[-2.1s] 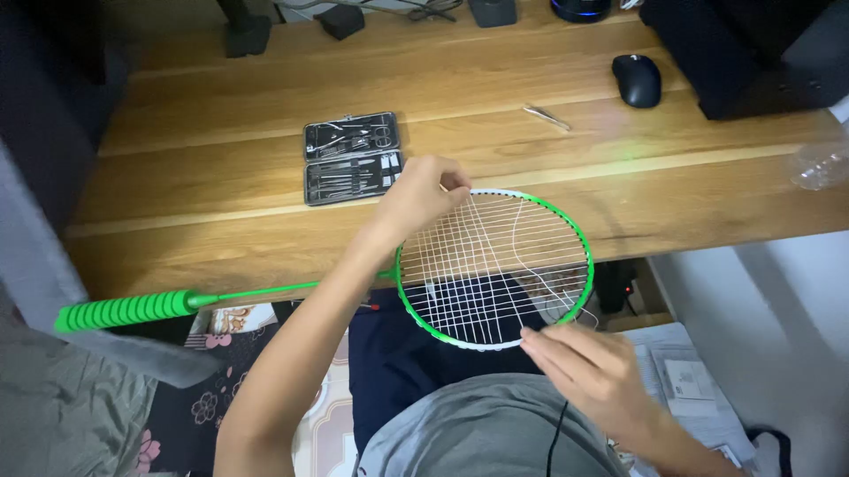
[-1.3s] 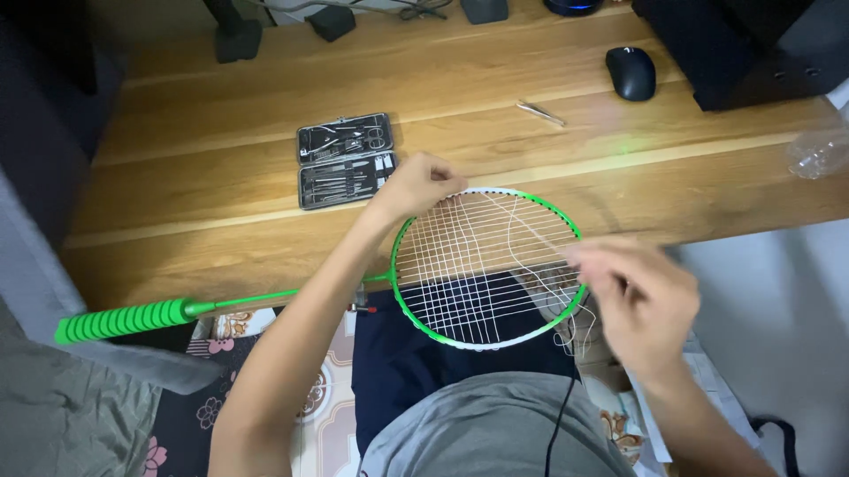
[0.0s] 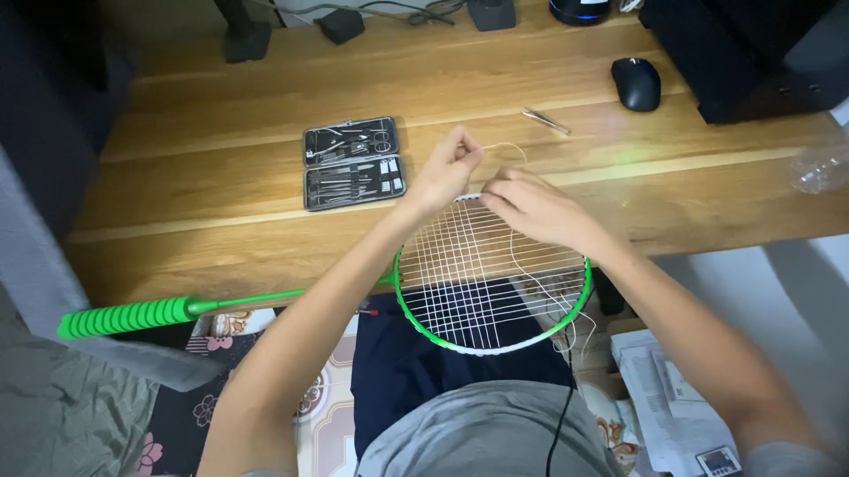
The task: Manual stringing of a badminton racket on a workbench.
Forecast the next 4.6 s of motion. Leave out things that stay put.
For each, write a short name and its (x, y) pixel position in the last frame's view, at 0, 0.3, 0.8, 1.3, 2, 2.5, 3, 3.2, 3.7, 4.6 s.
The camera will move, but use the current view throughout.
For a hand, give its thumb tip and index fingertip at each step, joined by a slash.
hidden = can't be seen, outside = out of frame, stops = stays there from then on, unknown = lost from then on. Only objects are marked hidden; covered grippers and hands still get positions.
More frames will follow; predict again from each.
white racket string: (515, 238) (517, 240) (519, 246) (519, 240) (530, 259) (559, 294) (571, 311) (581, 323) (579, 337) (537, 353)
left hand: (481, 151)/(476, 155) (480, 152)/(476, 151) (478, 147)/(473, 144) (484, 137)/(476, 140) (390, 101)/(390, 104) (389, 156)/(368, 115) (545, 390)/(543, 388) (550, 382)/(553, 364) (581, 364)/(588, 385) (495, 415)/(483, 413)
right hand: (484, 204)/(489, 202) (489, 200)/(498, 206) (492, 203)/(497, 205) (494, 201)/(493, 202) (592, 288)/(609, 278) (587, 394)/(610, 410) (581, 351)/(574, 366) (605, 353)/(618, 377) (621, 440)/(637, 446) (807, 384)/(795, 388)

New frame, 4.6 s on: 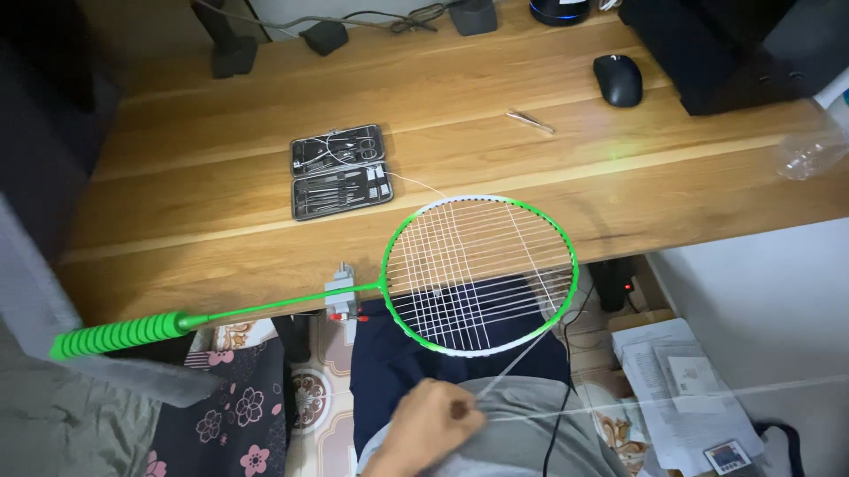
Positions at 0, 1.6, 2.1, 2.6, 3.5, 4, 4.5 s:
white racket string: (520, 358) (498, 363) (497, 359) (497, 371) (501, 368) (508, 367) (518, 369)
left hand: (481, 422)/(469, 421) (272, 359)/(252, 370) (244, 428)/(221, 431) unknown

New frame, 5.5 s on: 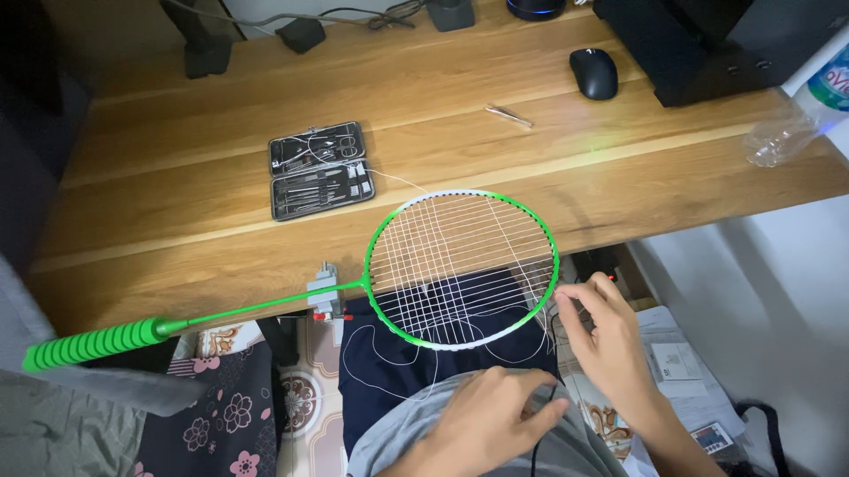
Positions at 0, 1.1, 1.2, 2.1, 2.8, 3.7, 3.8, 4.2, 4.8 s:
white racket string: (533, 331) (536, 327) (536, 327) (547, 327) (550, 326) (548, 326) (548, 327) (546, 319) (544, 319)
left hand: (564, 407)/(550, 384) (565, 414)/(552, 401) (565, 414)/(552, 401) (529, 306)/(522, 301) (544, 287)/(544, 279) (546, 290)/(546, 283) (545, 286)/(542, 280) (526, 261)/(524, 249) (453, 296)/(447, 285)
right hand: (560, 300)/(561, 293) (558, 297)/(558, 293) (558, 296)/(558, 292) (562, 296)/(556, 293) (563, 298)/(557, 298) (564, 296)/(559, 293) (566, 289)/(566, 280) (555, 288)/(552, 273) (542, 291)/(546, 282)

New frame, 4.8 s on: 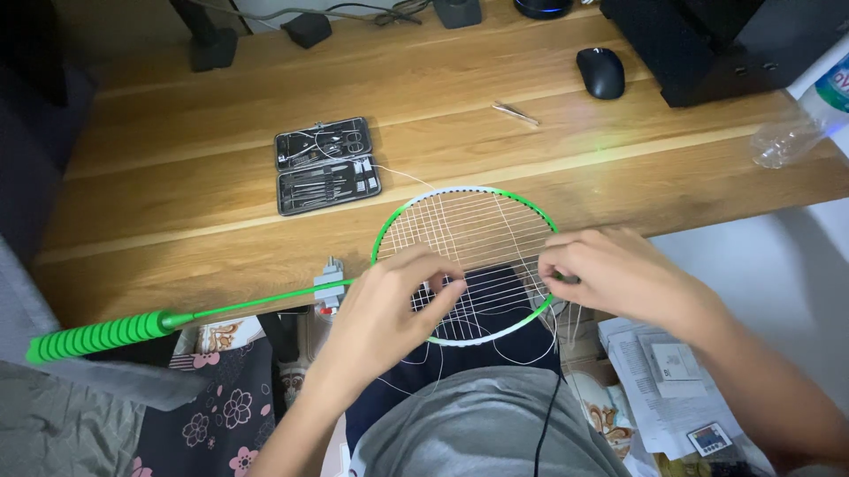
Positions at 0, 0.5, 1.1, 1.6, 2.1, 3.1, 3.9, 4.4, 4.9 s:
white racket string: (549, 315) (548, 314) (553, 315) (554, 315) (554, 313) (552, 288) (549, 306) (551, 291) (551, 300)
left hand: (461, 290)/(456, 279) (437, 299)/(434, 292) (424, 316)/(423, 304) (420, 315)/(416, 306) (432, 317)/(426, 291) (433, 301)/(429, 279) (433, 292)/(428, 260) (432, 294)/(430, 263) (434, 302)/(432, 276)
right hand: (547, 288)/(552, 279) (544, 285)/(539, 274) (549, 287)/(552, 278) (550, 276)/(557, 275) (549, 280)/(550, 273) (546, 258)/(538, 248) (556, 282)/(546, 275) (545, 268)/(539, 261) (543, 272)/(540, 264)

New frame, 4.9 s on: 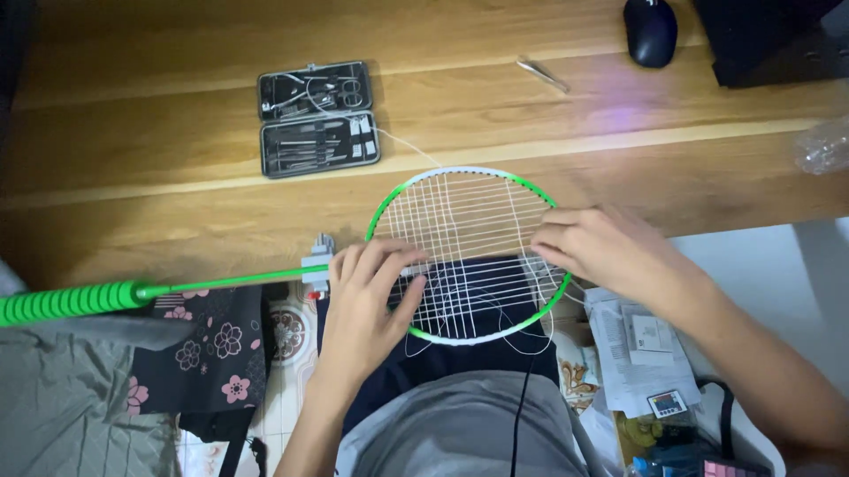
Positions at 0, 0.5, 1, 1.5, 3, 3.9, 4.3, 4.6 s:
white racket string: (541, 285) (545, 277) (543, 278) (539, 269) (537, 266) stops
right hand: (538, 256)/(535, 245) (538, 243)/(530, 234) (529, 246)/(527, 234) (528, 237)/(521, 229) (519, 227)/(518, 217) (515, 217)/(518, 207) (516, 213)/(519, 203) (534, 211)/(533, 196)

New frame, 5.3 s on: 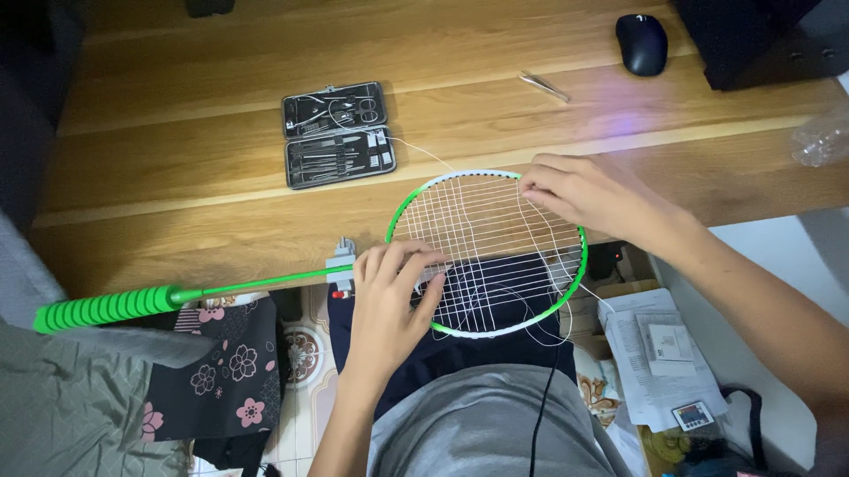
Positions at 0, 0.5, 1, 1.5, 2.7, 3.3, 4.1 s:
right hand: (527, 196)/(527, 189) (525, 194)/(526, 185) (531, 201)/(533, 192) (563, 203)/(540, 193) (529, 196)/(529, 191) (547, 199)/(552, 195) (543, 193)/(522, 188)

